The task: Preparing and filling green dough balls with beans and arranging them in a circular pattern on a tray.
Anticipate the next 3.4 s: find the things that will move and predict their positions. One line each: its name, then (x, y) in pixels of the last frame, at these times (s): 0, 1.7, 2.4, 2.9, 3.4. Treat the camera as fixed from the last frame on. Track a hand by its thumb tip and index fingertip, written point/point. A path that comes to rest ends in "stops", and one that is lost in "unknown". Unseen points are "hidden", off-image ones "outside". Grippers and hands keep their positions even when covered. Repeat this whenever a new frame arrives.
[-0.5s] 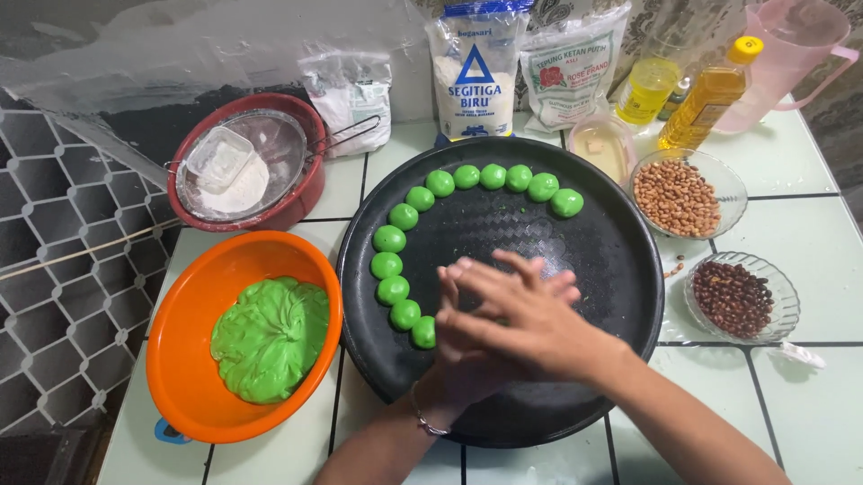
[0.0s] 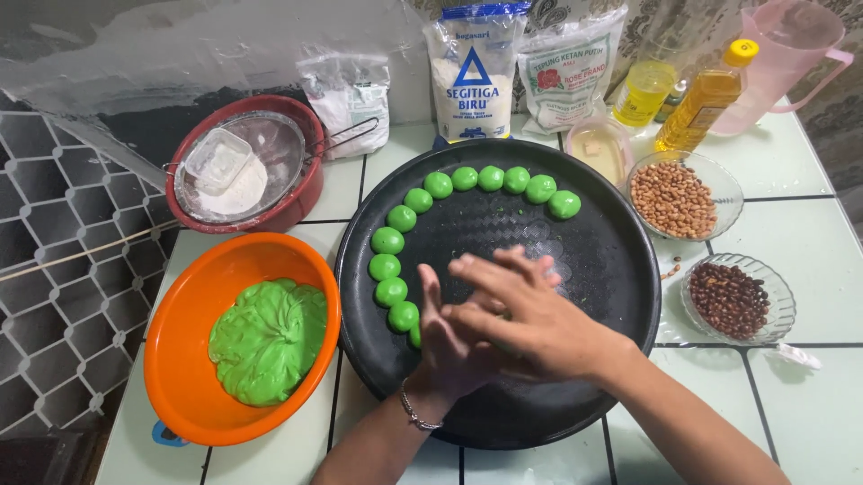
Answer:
left hand: (422, 264)/(524, 248) (424, 266)/(519, 245) (416, 266)/(511, 241) (419, 271)/(516, 245) (422, 271)/(507, 241)
right hand: (475, 356)/(453, 311) (467, 370)/(422, 364) (479, 346)/(444, 325) (472, 359)/(443, 343) (461, 385)/(426, 366)

